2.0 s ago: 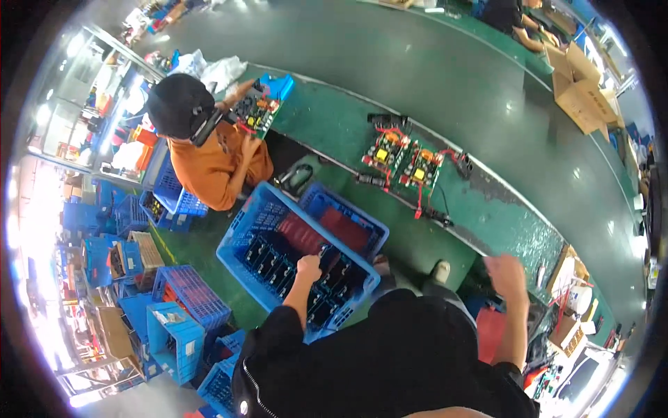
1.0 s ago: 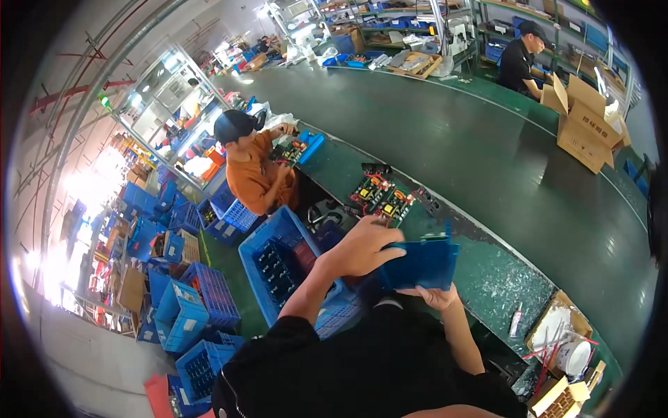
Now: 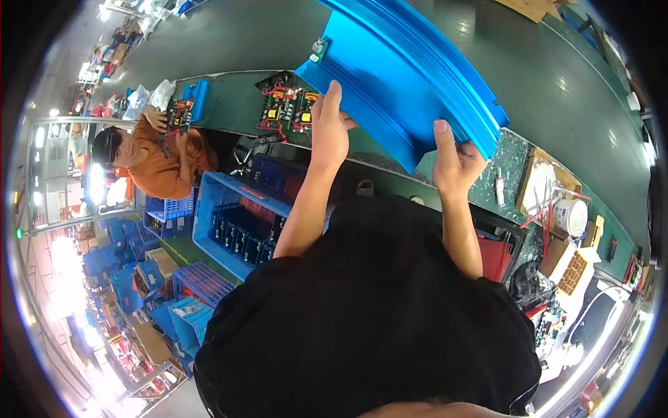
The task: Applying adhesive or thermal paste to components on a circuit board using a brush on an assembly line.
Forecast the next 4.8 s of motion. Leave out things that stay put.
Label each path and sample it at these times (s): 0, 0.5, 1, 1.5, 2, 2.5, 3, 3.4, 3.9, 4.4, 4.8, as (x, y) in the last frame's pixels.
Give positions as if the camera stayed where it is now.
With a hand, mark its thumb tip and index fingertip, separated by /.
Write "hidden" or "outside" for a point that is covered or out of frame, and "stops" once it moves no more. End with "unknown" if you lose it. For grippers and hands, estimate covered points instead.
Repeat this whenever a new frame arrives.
blue finned aluminium housing: (407, 84) (387, 78) (394, 81) (406, 97) (258, 197) (256, 214) hidden hidden hidden hidden hidden
left hand: (332, 82)/(354, 83) (346, 91)/(347, 89) (384, 126)/(372, 104) (397, 137)/(396, 126) (280, 247)/(289, 241) (366, 328)/(368, 325) (440, 298)/(443, 298) (392, 345)/(398, 341) (437, 347)/(438, 341) (440, 226)/(436, 221) (471, 227)/(464, 222)
right hand: (439, 123)/(447, 114) (423, 119)/(425, 115) (429, 110)/(422, 114) (429, 133)/(428, 128) (272, 196)/(282, 190) (245, 207)/(244, 207) (273, 199)/(272, 197) (260, 194)/(258, 188) (253, 314)/(254, 312) (342, 344)/(344, 340) (471, 343)/(470, 341)

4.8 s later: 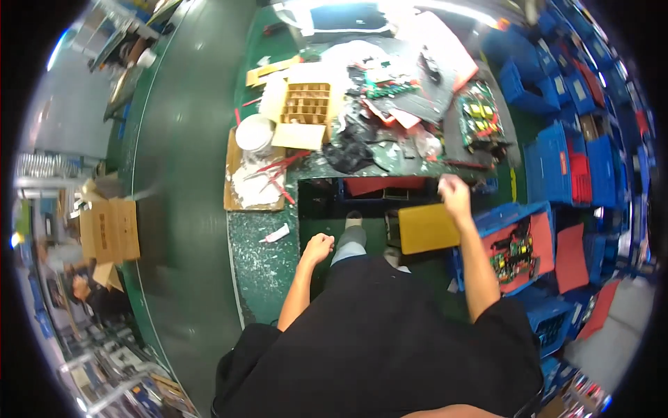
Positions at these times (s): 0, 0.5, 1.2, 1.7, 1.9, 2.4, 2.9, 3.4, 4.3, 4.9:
green circuit board with wired black end panels: (480, 113) hidden hidden hidden hidden hidden (278, 126) (248, 243) (278, 287) (282, 283)
left hand: (334, 236)/(333, 241) (275, 291)/(281, 288) (358, 337)/(360, 334) (363, 342)/(369, 338) (376, 342)/(383, 336) (356, 332)/(365, 330) (309, 329)/(316, 322) (263, 342)/(268, 315) (263, 320)/(268, 324) (277, 264)/(247, 259)
right hand: (445, 182)/(445, 180) (205, 144)/(196, 138) (191, 192)/(180, 189) (182, 223)/(171, 218) (181, 226)/(171, 221) (182, 212)/(174, 207) (167, 230)/(162, 223) (199, 294)/(204, 284) (270, 258)/(278, 259) (251, 241)/(264, 245)

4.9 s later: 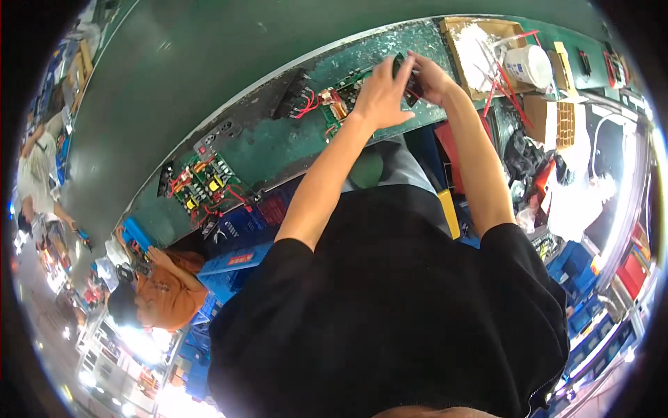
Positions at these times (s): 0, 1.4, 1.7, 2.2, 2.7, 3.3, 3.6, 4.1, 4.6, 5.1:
left hand: (411, 102)/(404, 58) (348, 37)/(343, 46) (345, 34)/(342, 44) (368, 95)/(355, 96) (363, 110)/(358, 101) (369, 126)/(358, 94) (375, 131)/(370, 121) (397, 67)/(380, 54) (388, 60)/(366, 59) (377, 90)/(365, 90)
right hand: (409, 51)/(397, 65) (364, 61)/(366, 58) (361, 65)/(362, 65) (395, 86)/(388, 93) (380, 84)/(380, 86) (408, 104)/(400, 106) (421, 95)/(409, 99) (412, 100)/(402, 107) (416, 100)/(404, 103) (407, 101)/(401, 106)

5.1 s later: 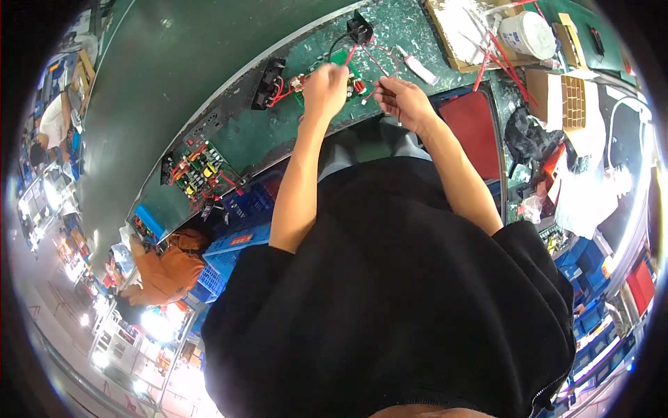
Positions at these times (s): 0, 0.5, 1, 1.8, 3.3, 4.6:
left hand: (351, 69)/(341, 70) (363, 107)/(359, 103) (365, 103)/(368, 99) (371, 94)/(378, 94) (298, 123)/(297, 124) (389, 93)/(385, 84)
right hand: (386, 78)/(380, 84) (377, 89)/(374, 91) (389, 82)/(387, 67) (380, 93)/(377, 86) (362, 79)/(371, 77) (393, 47)/(387, 52)

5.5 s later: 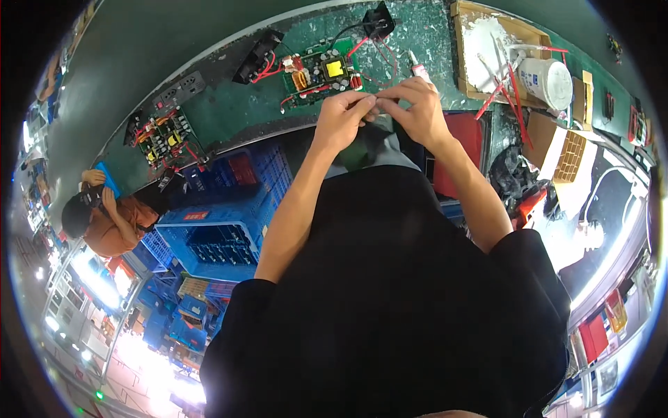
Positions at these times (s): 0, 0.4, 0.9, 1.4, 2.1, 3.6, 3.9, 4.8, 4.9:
green circuit board with wired black end panels: (322, 74) (309, 69) (309, 70) (306, 71) (307, 71) (313, 75) (313, 75) (318, 75) (321, 76)
white and pink adhesive tube: (420, 71) (420, 71) (420, 71) (420, 71) (420, 71) (434, 86) (421, 92) (425, 72) (409, 74)
left hand: (375, 100)/(378, 100) (363, 66)/(356, 67) (339, 55)/(337, 61) (338, 56)/(338, 61) (339, 57)/(338, 61) (384, 99)/(383, 84) (406, 81)/(412, 86) (377, 114)/(379, 91) (379, 117)/(379, 95)
right hand: (389, 102)/(386, 94) (413, 75)/(412, 77) (371, 71)/(371, 74) (369, 70)/(378, 73) (366, 70)/(374, 71) (436, 103)/(436, 90) (415, 105)/(437, 87) (423, 73)/(423, 64) (410, 72)/(407, 66)

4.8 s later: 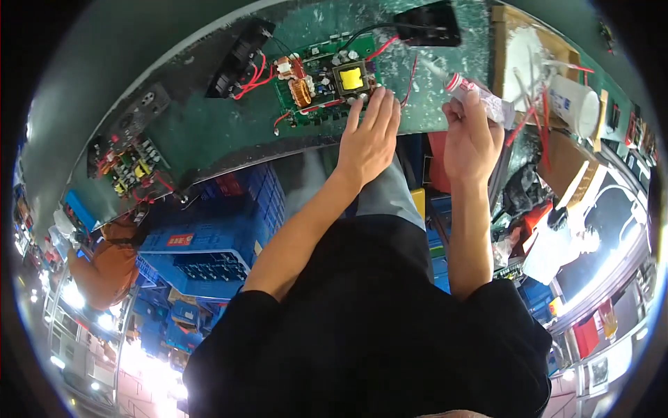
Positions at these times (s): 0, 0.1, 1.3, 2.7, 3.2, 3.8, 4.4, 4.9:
white and pink adhesive tube: (479, 99) (459, 99) (414, 87) (413, 91) (434, 99) (467, 89) stops
left hand: (396, 129)/(401, 102) (396, 132)/(398, 106) (403, 137)/(401, 115) (403, 138)/(402, 117) (401, 137)/(404, 111) (316, 88)/(301, 58) (337, 59)/(333, 43) (336, 57)/(333, 48)
right hand: (472, 96)/(470, 82) (455, 91)/(448, 80) (394, 85)/(403, 76) (394, 86)/(402, 76) (415, 99)/(423, 85) (448, 107)/(446, 103) (352, 47)/(343, 33) (352, 54)/(345, 41)

